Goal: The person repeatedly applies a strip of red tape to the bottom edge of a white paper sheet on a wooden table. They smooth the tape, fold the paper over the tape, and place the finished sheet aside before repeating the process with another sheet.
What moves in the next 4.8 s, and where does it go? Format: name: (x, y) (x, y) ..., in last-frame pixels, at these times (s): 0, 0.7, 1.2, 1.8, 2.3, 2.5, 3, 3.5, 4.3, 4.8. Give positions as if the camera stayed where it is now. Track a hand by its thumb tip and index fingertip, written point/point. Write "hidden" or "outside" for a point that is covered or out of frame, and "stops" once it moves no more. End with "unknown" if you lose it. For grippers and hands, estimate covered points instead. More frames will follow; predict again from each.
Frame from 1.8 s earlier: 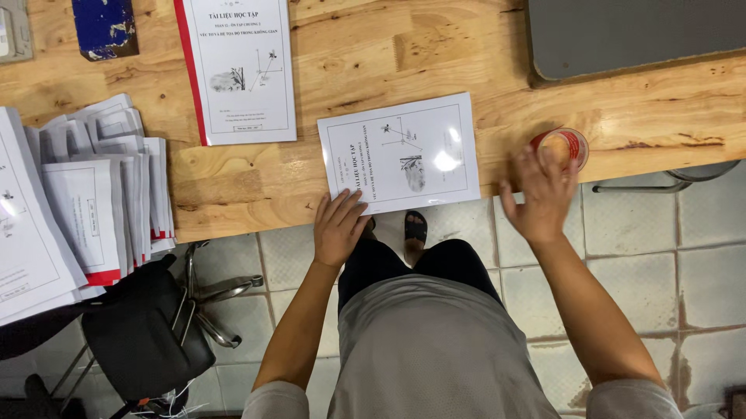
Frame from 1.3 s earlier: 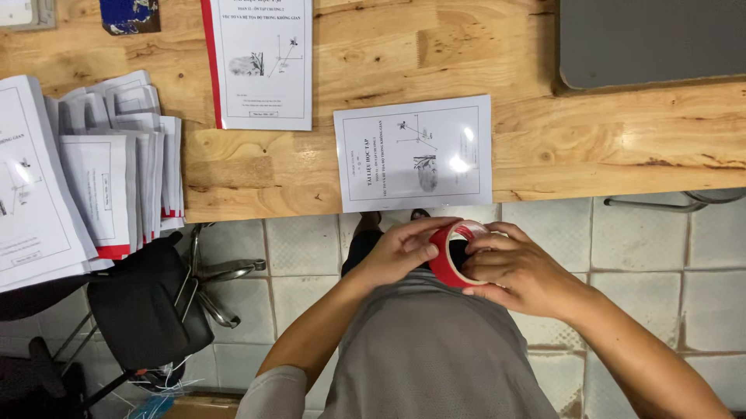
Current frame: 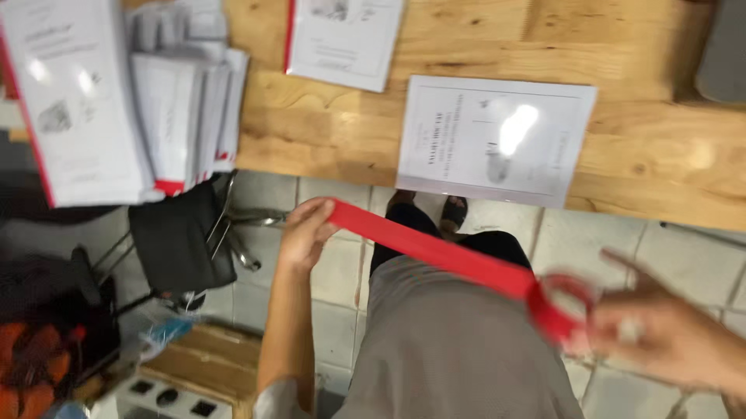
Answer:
red tape roll: (563, 308) (656, 207) (645, 210) (650, 209) (655, 211) (656, 212) (648, 216) (657, 219) (642, 256) (664, 168)
white printed booklet with glossy cover: (495, 141) (495, 141) (495, 141) (495, 141) (495, 141) (495, 141) (495, 141) (489, 130) (473, 132) (477, 143)
left hand: (339, 202)/(347, 200) (392, 192)/(384, 188) (395, 184)/(391, 174) (398, 180)/(396, 175) (401, 171)/(401, 169) (402, 171)/(403, 170) (441, 182)/(421, 162) (580, 204)/(548, 121) (572, 200)/(534, 123) (490, 236)/(502, 197)
right hand: (571, 288)/(585, 283) (622, 229)/(647, 212) (620, 228)/(644, 215) (620, 226)/(642, 215) (616, 218)/(636, 212) (617, 217)/(636, 214) (623, 213)/(637, 224) (636, 214)/(651, 226) (650, 244)/(651, 255) (538, 237)/(545, 196)

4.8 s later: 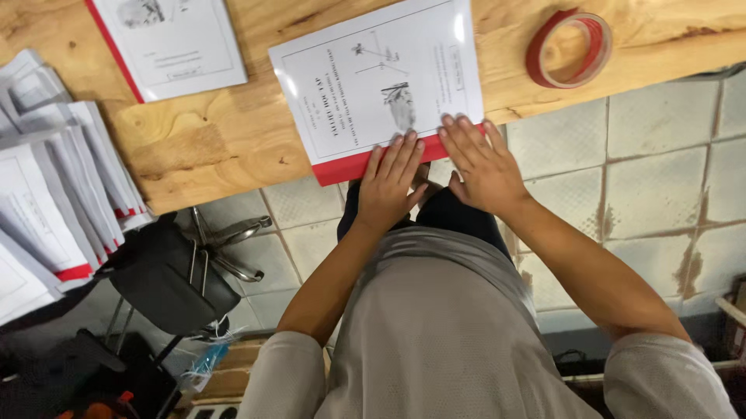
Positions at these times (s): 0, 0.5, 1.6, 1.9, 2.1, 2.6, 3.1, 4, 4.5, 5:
white printed booklet with glossy cover: (379, 87) (384, 78) (397, 50) (385, 72) (382, 70) (387, 72) (379, 72) (382, 75) (378, 76) (374, 75)
left hand: (421, 184)/(413, 142) (355, 190)/(341, 158) (401, 207)/(375, 170) (365, 159)/(359, 142) (368, 153)/(360, 148) (368, 144)/(361, 143) (369, 147)/(360, 142) (341, 162)/(323, 136) (369, 138)/(361, 136) (369, 138)/(362, 135)
right hand: (464, 168)/(452, 124) (371, 179)/(355, 147) (421, 108)/(417, 114) (413, 133)/(414, 133) (405, 145)/(412, 147) (406, 145)/(424, 118) (383, 147)/(386, 127) (387, 150)/(385, 133) (460, 120)/(471, 113) (474, 97)/(476, 79)

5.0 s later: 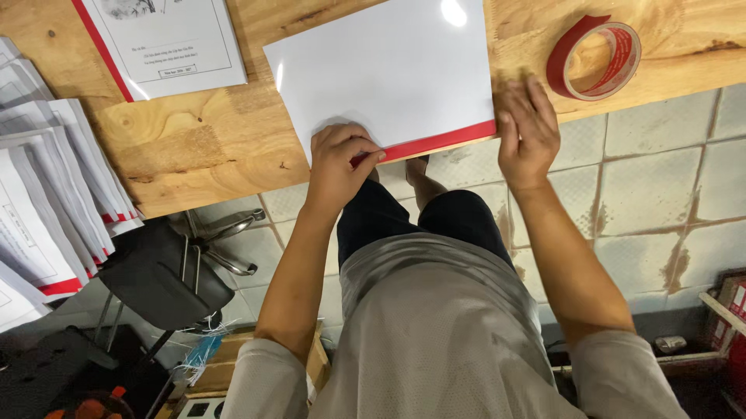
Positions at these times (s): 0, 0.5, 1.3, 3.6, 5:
white printed booklet with glossy cover: (384, 81) (353, 95) (283, 127) outside (70, 60)
white printed booklet with glossy cover: hidden hidden hidden outside (394, 102)
left hand: (384, 156)/(377, 152) (380, 162)/(367, 155) (313, 179)/(302, 176) outside (361, 200)/(356, 190)
right hand: (497, 115)/(500, 97) (489, 159)/(498, 124) (333, 184)/(340, 163) outside (504, 171)/(516, 135)

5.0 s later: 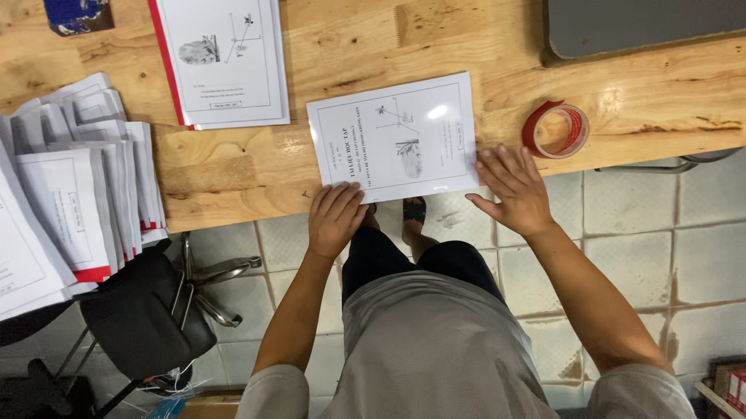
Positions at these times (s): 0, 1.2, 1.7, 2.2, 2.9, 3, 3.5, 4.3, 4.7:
red tape roll: (556, 129) (434, 265) (464, 225) (491, 268) (555, 166) (561, 165) (566, 159) (556, 154) (559, 159)
white printed booklet with glossy cover: (394, 139) (385, 124) stops
left hand: (362, 206)/(358, 195) (344, 215)/(348, 216) (259, 213)/(261, 212) (248, 209)/(254, 210) (303, 211)/(302, 211) (308, 208)/(307, 206) (320, 188)/(312, 180) (315, 184)/(317, 181) (319, 185)/(321, 181)
right hand: (478, 191)/(485, 161) (437, 245)/(441, 246) (425, 232)/(436, 228) (473, 246)/(483, 244) (521, 178)/(532, 167) (530, 179)/(541, 169) (545, 173)/(557, 166) (541, 177)/(551, 162) (536, 172)/(545, 161)

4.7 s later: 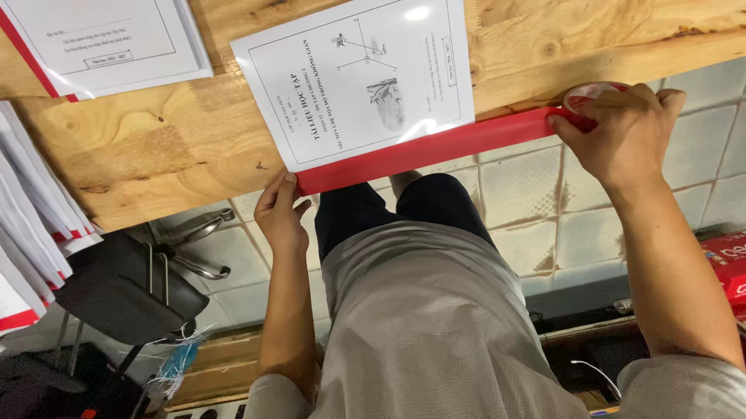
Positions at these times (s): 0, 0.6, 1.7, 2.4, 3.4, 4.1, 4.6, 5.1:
red tape roll: (597, 106) (599, 106) (614, 115) (604, 72) stops
white printed booklet with glossy cover: (359, 84) (367, 83) (364, 81) (362, 91) (365, 91) (408, 62) (370, 78) (377, 81)
left hand: (287, 176)/(289, 168) (456, 143)/(401, 79) (490, 122)/(422, 39) (457, 174)/(428, 122) (326, 190)/(327, 177) (433, 229)/(409, 196) (369, 176)/(364, 168) (371, 170)/(364, 168)
right hand: (564, 127)/(578, 111) (576, 126)/(584, 117) (573, 141)/(586, 138) (523, 139)/(543, 97) (500, 165)/(513, 126) (465, 145)/(458, 146) (407, 171)/(415, 165) (417, 165)/(440, 134)

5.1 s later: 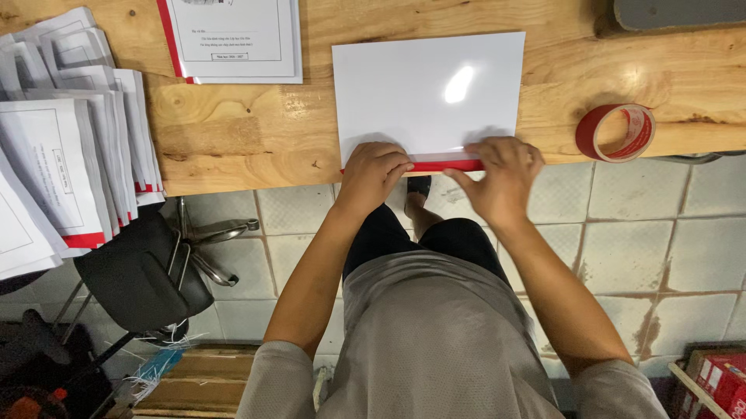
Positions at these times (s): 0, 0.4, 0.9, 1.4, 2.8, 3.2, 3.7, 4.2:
white printed booklet with glossy cover: (428, 105) (423, 102) (420, 102) (424, 103) (433, 88) (427, 100) (422, 103) (410, 105)
left hand: (410, 164)/(405, 163) (411, 160)/(405, 161) (410, 168)/(371, 125) (297, 170)/(265, 154) (413, 154)/(406, 151) (381, 180)/(360, 164) (349, 173)/(339, 170) (324, 164)/(300, 140)
right hand: (448, 174)/(473, 151) (474, 160)/(481, 136) (418, 164)/(423, 159) (418, 164)/(421, 157) (458, 178)/(456, 149) (488, 170)/(492, 144) (369, 174)/(381, 164) (367, 159)/(372, 153)

